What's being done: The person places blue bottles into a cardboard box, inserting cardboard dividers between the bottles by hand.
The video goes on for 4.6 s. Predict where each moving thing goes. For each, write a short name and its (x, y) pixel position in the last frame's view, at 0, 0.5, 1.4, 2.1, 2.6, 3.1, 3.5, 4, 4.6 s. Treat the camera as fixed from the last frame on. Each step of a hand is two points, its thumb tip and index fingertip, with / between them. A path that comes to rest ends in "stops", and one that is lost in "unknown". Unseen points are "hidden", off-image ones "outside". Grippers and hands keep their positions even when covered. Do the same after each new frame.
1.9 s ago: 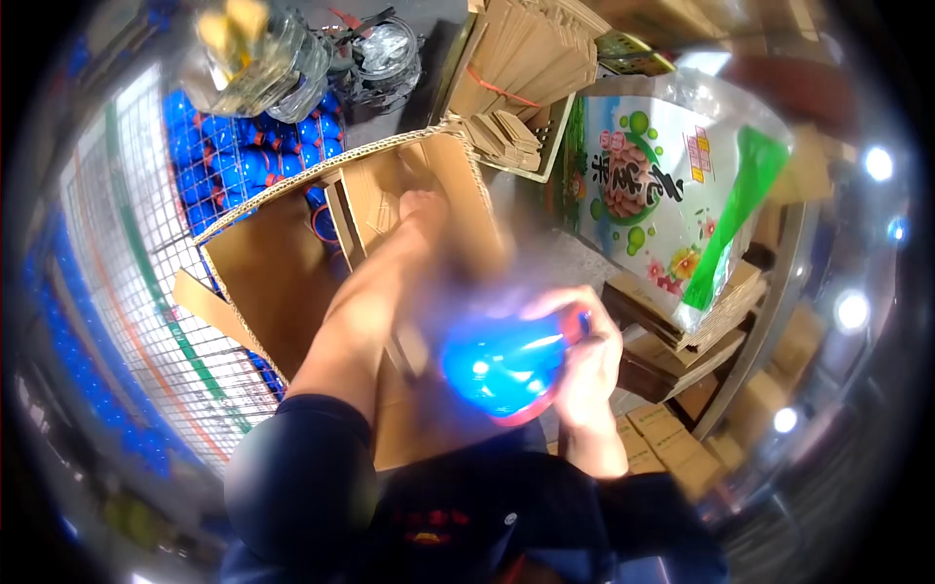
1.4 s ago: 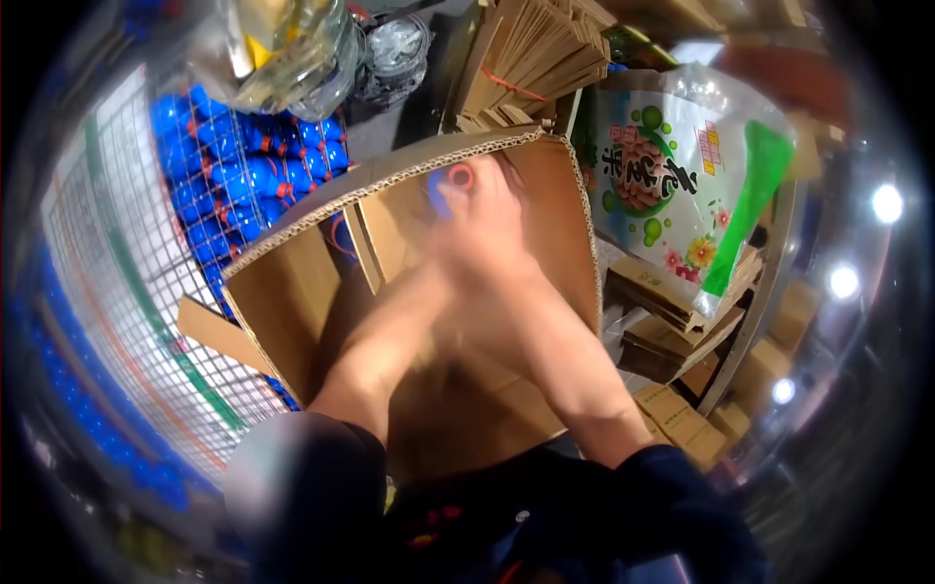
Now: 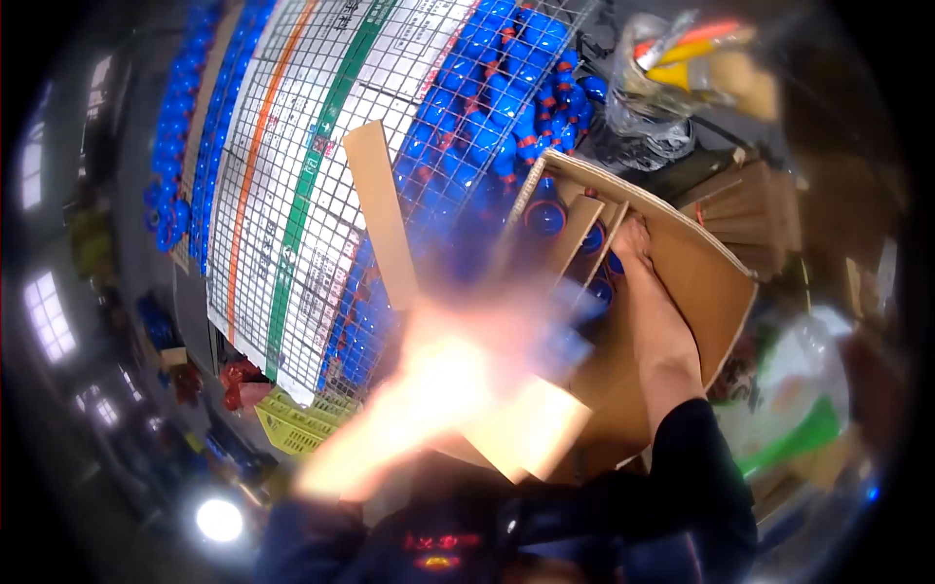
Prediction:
long cardboard strip: (383, 213) (383, 213) (602, 341) (520, 361) stops
stack of small cardboard dividers: (526, 426) (396, 309) (410, 447) (401, 424) (338, 457) (383, 410) (377, 416) (374, 404) (359, 419)
wire mesh panel with white printed sheet: (321, 182) (321, 182) (321, 182) (321, 182) (336, 191) (331, 197) (290, 197) (294, 213) (271, 267)
blue bottle with red rims: (615, 263) (642, 288) hidden hidden hidden hidden hidden hidden hidden
left hand: (522, 304)/(535, 292) (404, 281)/(362, 270) (382, 419)/(400, 402) (372, 403)/(373, 388) (311, 436)/(313, 423) (351, 400)/(356, 385) (350, 399)/(352, 390) (345, 392)/(355, 377) (330, 414)/(329, 392)
right hand: (613, 212)/(623, 212) (591, 305)/(610, 285) (624, 409)/(639, 345) (373, 186)/(424, 151) (520, 163)/(530, 168) (460, 146)/(464, 144) (376, 139)/(381, 138) (445, 100)/(443, 103) (404, 70)/(406, 64)

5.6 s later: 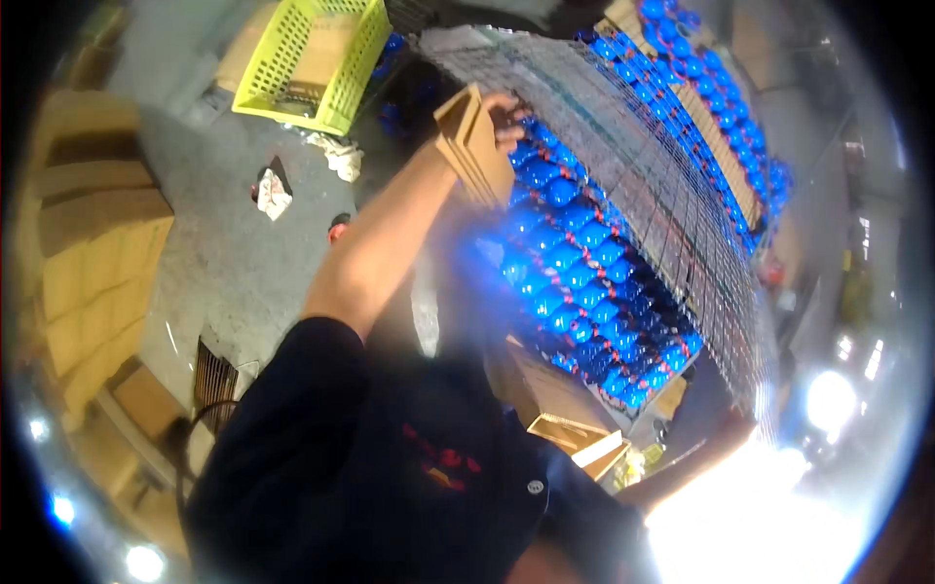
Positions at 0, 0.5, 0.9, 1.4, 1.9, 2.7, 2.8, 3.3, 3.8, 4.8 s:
stack of small cardboard dividers: (475, 146) (444, 86) (425, 55) outside hidden hidden hidden hidden outside outside
wire mesh panel with white printed sheet: (643, 182) (660, 200) (643, 184) (591, 60) outside outside outside outside outside outside
left hand: (506, 100)/(508, 108) (494, 52)/(511, 75) (474, 12)/(480, 24) unknown
right hand: (739, 397)/(749, 393) (738, 417)/(739, 408) (734, 432)/(733, 416) (747, 344)/(749, 328) outside unknown

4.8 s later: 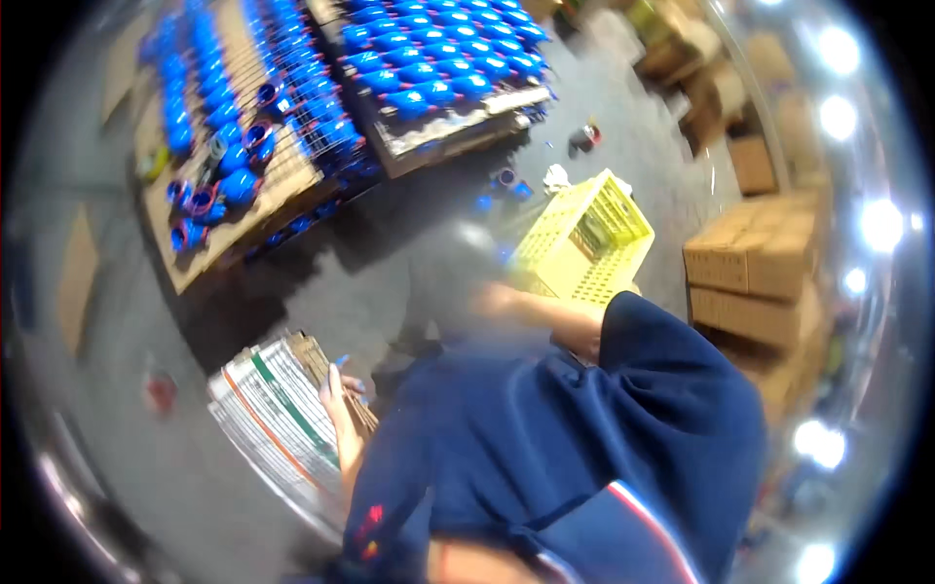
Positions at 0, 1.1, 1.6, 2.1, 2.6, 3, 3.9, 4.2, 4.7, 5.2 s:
stack of small cardboard dividers: (355, 409) (530, 113) (520, 134) (609, 58) (535, 76) (556, 80) outside outside outside outside
blue bottle with red rims: hidden (530, 57) (494, 99) (620, 15) outside outside outside hidden hidden hidden
blue bottle with red rims: hidden hidden hidden hidden (507, 62) (530, 66) outside outside outside outside
left hand: (333, 363)/(348, 357) (534, 84)/(540, 96) (496, 113)/(502, 115) (591, 40)/(608, 51) (520, 63)/(507, 77) (533, 59)/(532, 73) outside outside outside outside
right hand: (470, 312)/(470, 293) (605, 215)/(598, 220) (684, 164)/(682, 165) (627, 8)/(608, 12) outside outside outside outside outside outside

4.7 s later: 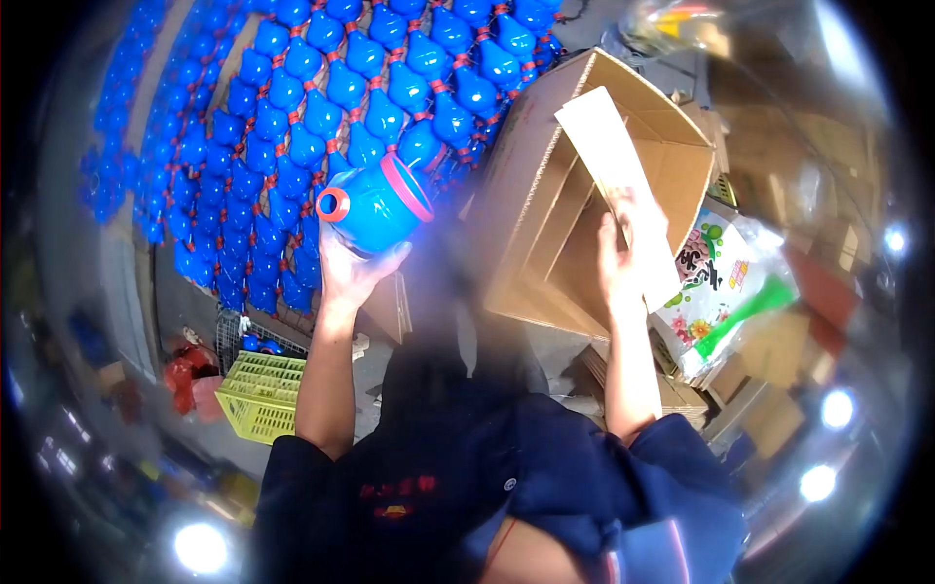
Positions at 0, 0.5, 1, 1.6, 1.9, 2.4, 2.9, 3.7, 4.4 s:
long cardboard strip: (618, 190) (695, 182) (346, 61) (377, 90) stops
stack of small cardboard dividers: (386, 304) (373, 315) (325, 301) (425, 349) (376, 325) (370, 328) (410, 367) (405, 295) (426, 248)
blue bottle with red rims: (375, 207) (350, 215) (341, 210) (585, 216) (554, 231) hidden hidden (540, 235) (540, 235)
blue bottle with red rims: hidden hidden hidden hidden (348, 292) (350, 287) (414, 284) (509, 267) (593, 253)
left hand: (408, 245)/(354, 181) (384, 252)/(344, 202) (324, 229)/(377, 230) (418, 293)/(440, 341) (365, 298)/(339, 287) (361, 292)/(350, 289) (392, 286)/(461, 292) (395, 287)/(418, 263) (409, 232)/(434, 207)
right hand: (594, 215)/(613, 192) (726, 230)/(744, 217) (376, 102)/(383, 110) (604, 195)/(597, 194) (553, 206)/(574, 200) (546, 219)/(550, 208) (541, 242)/(522, 228) (554, 223)/(563, 224) (502, 187)/(513, 175)

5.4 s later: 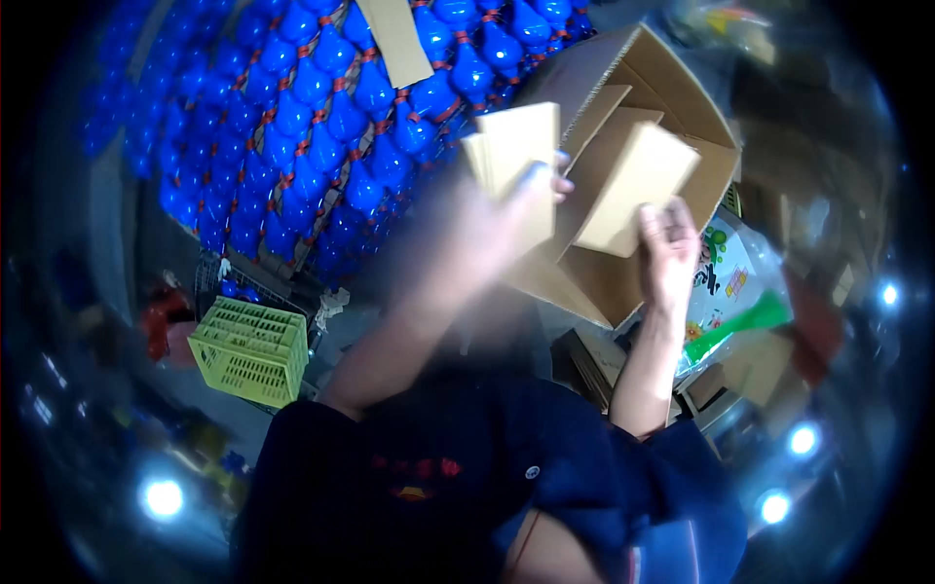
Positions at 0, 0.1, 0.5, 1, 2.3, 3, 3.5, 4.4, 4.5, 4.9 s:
stack of small cardboard dividers: (513, 172) (426, 196) (376, 262) (327, 353) (380, 287) (408, 200) (391, 237) (456, 366) (425, 313) (418, 259)
blue bottle with red rims: hidden (358, 184) (366, 190) (371, 247) hidden (554, 142) stops
blue bottle with red rims: hidden hidden (385, 160) (385, 160) (404, 190) (641, 185) (568, 184) (586, 166) stops
blue bottle with red rims: hidden hidden hidden hidden hidden (405, 137) (409, 167) (675, 218) (676, 183) (589, 200)
small cardboard divider: (637, 188) (667, 182) hidden hidden hidden hidden hidden hidden hidden hidden
left hand: (525, 174)/(530, 156) (429, 187)/(458, 167) (372, 219)/(373, 222) (380, 302)/(376, 271) (413, 229)/(426, 248) (415, 161)/(395, 165) (392, 193)/(408, 216) (456, 349)/(472, 327) (431, 298)/(445, 281) (390, 220)/(431, 203)
right hand: (644, 209)/(650, 195) (667, 198)/(682, 186) (608, 191)/(622, 184) (411, 190)/(417, 174) (540, 115)/(548, 114) (661, 167)/(671, 165) (566, 143)/(575, 135) (699, 208)/(692, 198) (681, 171)/(689, 179) (598, 160)/(607, 161)

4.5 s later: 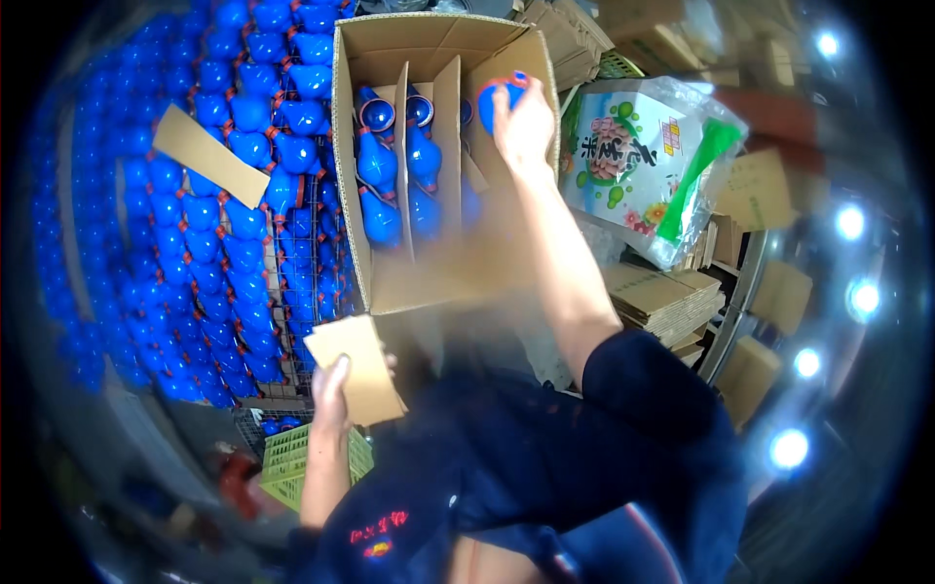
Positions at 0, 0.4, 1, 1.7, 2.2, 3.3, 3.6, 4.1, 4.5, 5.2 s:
stack of small cardboard dividers: (355, 369) (319, 334) (305, 278) hidden hidden hidden hidden hidden hidden hidden
blue bottle with red rims: (501, 105) (474, 171) (488, 155) (488, 155) hidden hidden hidden hidden hidden hidden
blue bottle with red rims: (282, 191) (282, 191) (282, 191) (285, 191) (289, 254) (423, 170) (395, 70) (375, 103) stops
blue bottle with red rims: hidden hidden hidden hidden hidden (284, 224) (256, 258) (250, 224) (400, 124) (428, 121)
left hand: (345, 357)/(361, 334) (278, 322)/(305, 287) (255, 270)/(276, 237) (293, 212)/(271, 214) (284, 283)/(307, 310) (255, 229)/(291, 212) (234, 270)/(264, 234) (262, 230)/(289, 205) (401, 256)/(402, 250) (364, 218)/(338, 188)
right hand: (499, 91)/(519, 89) (458, 133)/(470, 127) (378, 136)/(387, 119) (418, 123)/(430, 110) (414, 178)/(417, 146) (440, 126)/(435, 126) (380, 78)/(402, 67) (366, 112)/(359, 109) (421, 131)/(437, 87) (423, 90)/(429, 87)

